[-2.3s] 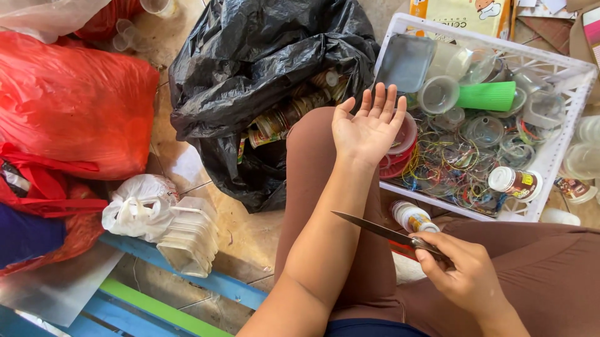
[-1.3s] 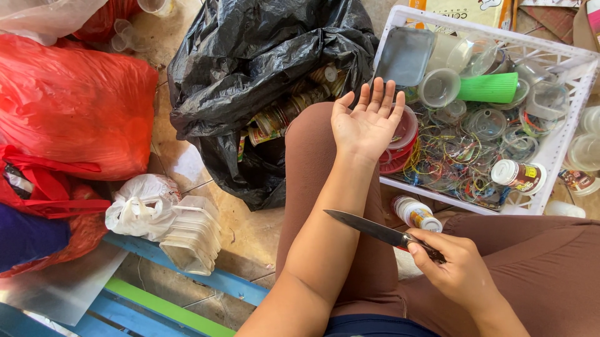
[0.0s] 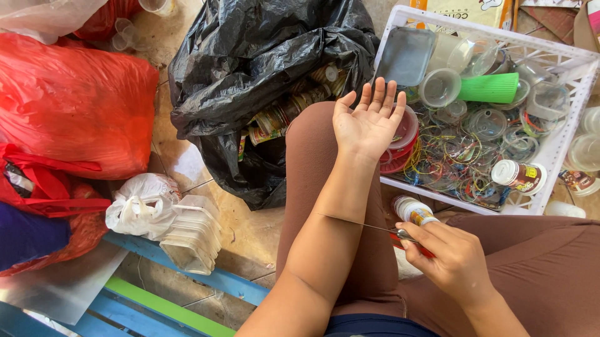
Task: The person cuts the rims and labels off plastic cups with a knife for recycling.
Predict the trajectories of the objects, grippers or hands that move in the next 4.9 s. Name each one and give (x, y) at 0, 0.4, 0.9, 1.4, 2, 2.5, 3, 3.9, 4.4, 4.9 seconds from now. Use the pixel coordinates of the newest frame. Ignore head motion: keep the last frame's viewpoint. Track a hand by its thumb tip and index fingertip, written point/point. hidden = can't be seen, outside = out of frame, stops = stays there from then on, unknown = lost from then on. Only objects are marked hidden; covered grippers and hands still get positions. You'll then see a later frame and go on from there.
knife with dark handle: (384, 229) (383, 229) (383, 227) (505, 170) (478, 162) (462, 168) (455, 180) (512, 171) outside (502, 193)
white plastic cup with green label: hidden hidden hidden hidden hidden (308, 136) (305, 142) (289, 154) (346, 103) (437, 186)
left hand: (353, 94)/(364, 88) (354, 94)/(364, 88) (354, 93)/(364, 86) (354, 95)/(364, 88) (256, 129)/(260, 124) (297, 156)/(293, 155) (315, 157)/(290, 151) (283, 170)/(279, 168) (322, 101)/(351, 73) (423, 152)/(440, 161)
right hand: (406, 241)/(402, 226) (405, 242)/(402, 225) (402, 238)/(399, 222) (514, 200)/(505, 191) (474, 186)/(470, 174) (459, 190)/(455, 179) (454, 194)/(452, 191) (502, 193)/(501, 182) (572, 199)/(591, 197) (472, 191)/(465, 185)

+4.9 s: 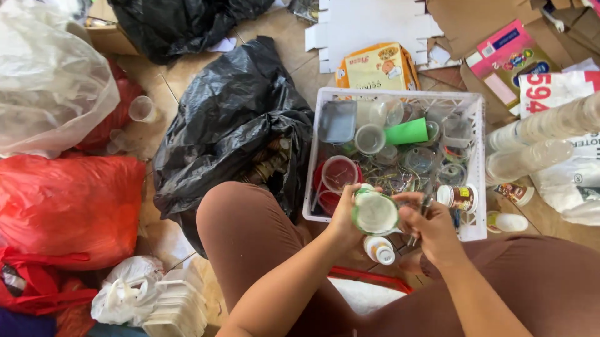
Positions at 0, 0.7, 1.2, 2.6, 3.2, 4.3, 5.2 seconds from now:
knife with dark handle: (426, 204) (454, 176) (440, 171) (402, 190) (403, 203) (395, 199) (401, 201)
white plastic cup with green label: (375, 213) (396, 204) (379, 195) (373, 211) (375, 211) (369, 202) (372, 199)
left hand: (359, 185)/(379, 187) (405, 238)/(397, 174) (384, 221)/(366, 169) (379, 190)/(379, 172) (390, 201)/(382, 169) (385, 191)/(370, 165) (382, 198)/(365, 167)
right hand: (400, 209)/(396, 204) (411, 191)/(422, 196) (439, 191)/(428, 186) (406, 191)/(398, 199) (408, 193)/(400, 198) (397, 199)/(388, 210) (404, 197)/(396, 208)

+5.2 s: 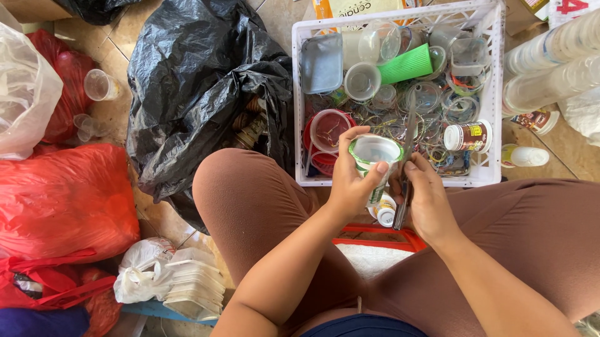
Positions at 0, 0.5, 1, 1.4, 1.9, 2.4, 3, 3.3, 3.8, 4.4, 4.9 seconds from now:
knife with dark handle: (406, 167) (403, 159) (413, 156) (395, 166) (410, 154) (408, 157) (401, 158) (412, 153) (397, 158) (404, 154) (409, 149)
white plastic cup with green label: (374, 167) (372, 161) (381, 163) (364, 152) (376, 159) (376, 157) (365, 145) (377, 152) (358, 144) (372, 150) (375, 161)
left hand: (385, 165)/(366, 129) (391, 164)/(364, 130) (402, 175)/(373, 135) (388, 157)/(355, 126) (402, 175)/(371, 134) (387, 169)/(370, 132) (379, 155)/(353, 117) (395, 170)/(357, 115) (368, 146)/(340, 111) (390, 149)/(366, 115) (390, 156)/(373, 127)
right hand: (410, 161)/(401, 174) (406, 161)/(397, 171) (416, 157)/(409, 164) (397, 166)/(390, 181) (412, 156)/(403, 164) (410, 159)/(403, 171) (402, 161)/(396, 177) (414, 155)/(407, 171) (401, 160)/(397, 177) (408, 155)/(406, 172) (411, 150)/(403, 163)

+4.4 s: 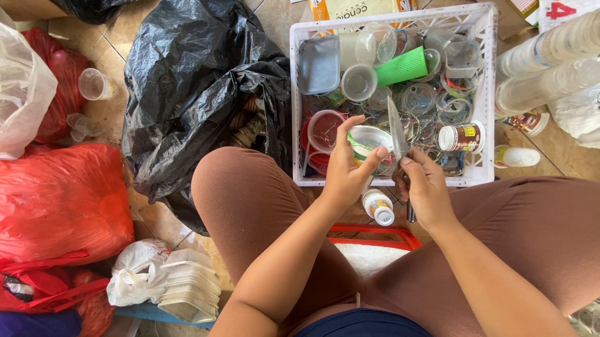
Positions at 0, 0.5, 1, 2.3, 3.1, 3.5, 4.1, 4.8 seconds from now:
knife with dark handle: (400, 155) (405, 150) (387, 149) (392, 162) (402, 160) (406, 162) (393, 164) (407, 159)
white plastic cup with green label: (369, 151) (373, 162) (365, 163) (363, 170) (376, 166) (375, 171) (359, 159) (380, 172)
left hand: (387, 150)/(364, 117) (387, 157)/(370, 128) (367, 155)/(362, 134) (367, 169)/(355, 138) (384, 184)/(363, 138) (378, 188)/(364, 136) (363, 174)/(340, 125) (378, 195)/(369, 133)
right hand: (405, 156)/(402, 173) (407, 152)/(400, 164) (389, 160)/(381, 151) (395, 165)/(384, 166) (408, 163)/(396, 159) (409, 161)/(396, 169) (400, 169)/(393, 184) (412, 162)/(401, 175)

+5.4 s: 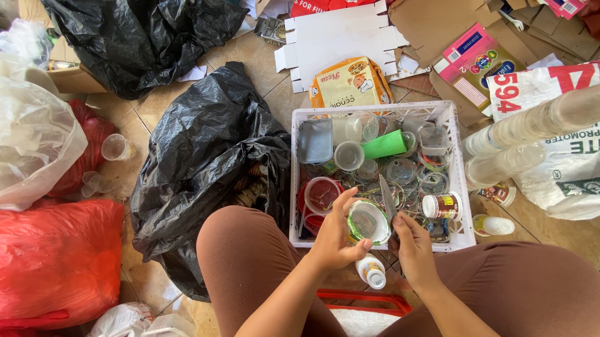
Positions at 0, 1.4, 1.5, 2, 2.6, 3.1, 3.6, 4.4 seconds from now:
white plastic cup with green label: (367, 224) (366, 222) (365, 222) (365, 222) (355, 214) (367, 220) stops
left hand: (368, 245)/(355, 189) (371, 245)/(353, 188) (370, 245)/(353, 188) (370, 246)/(353, 188) (361, 227)/(319, 175) (372, 238)/(334, 177) (365, 230)/(327, 178) (372, 236)/(331, 180)

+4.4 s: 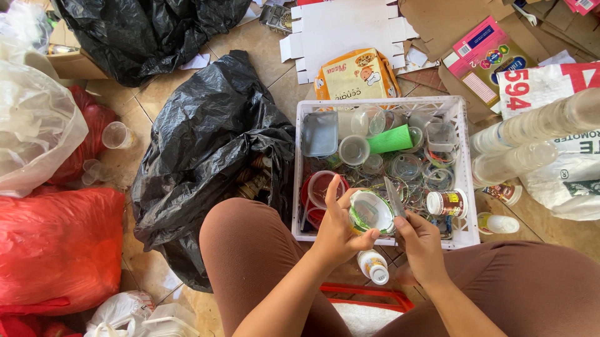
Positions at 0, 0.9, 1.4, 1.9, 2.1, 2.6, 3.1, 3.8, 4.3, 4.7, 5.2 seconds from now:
knife with dark handle: (399, 215) (406, 209) (406, 206) (392, 205) (395, 204) (401, 206) (403, 206) (385, 213) (394, 208) (397, 208) (385, 213)
white plastic cup with green label: (370, 214) (362, 206) (361, 203) (356, 204) (362, 208) (370, 214) (371, 215) (359, 205) (365, 212) (368, 212) (360, 203)
left hand: (378, 234)/(337, 176) (371, 223)/(330, 172) (364, 215)/(338, 169) (354, 201)/(348, 172) (364, 207)/(359, 175) (374, 217)/(369, 179) (375, 219)/(373, 181) (366, 209)/(356, 172) (366, 218)/(365, 181) (377, 219)/(367, 183) (372, 209)/(356, 176)
right hand: (398, 220)/(391, 227) (388, 220)/(398, 213) (396, 222)/(410, 193) (391, 215)/(385, 208) (396, 213)/(387, 210) (402, 213)/(394, 207) (404, 213)/(400, 205) (389, 219)/(378, 218) (398, 215)/(391, 213) (400, 214)/(388, 202) (388, 217)/(378, 224)

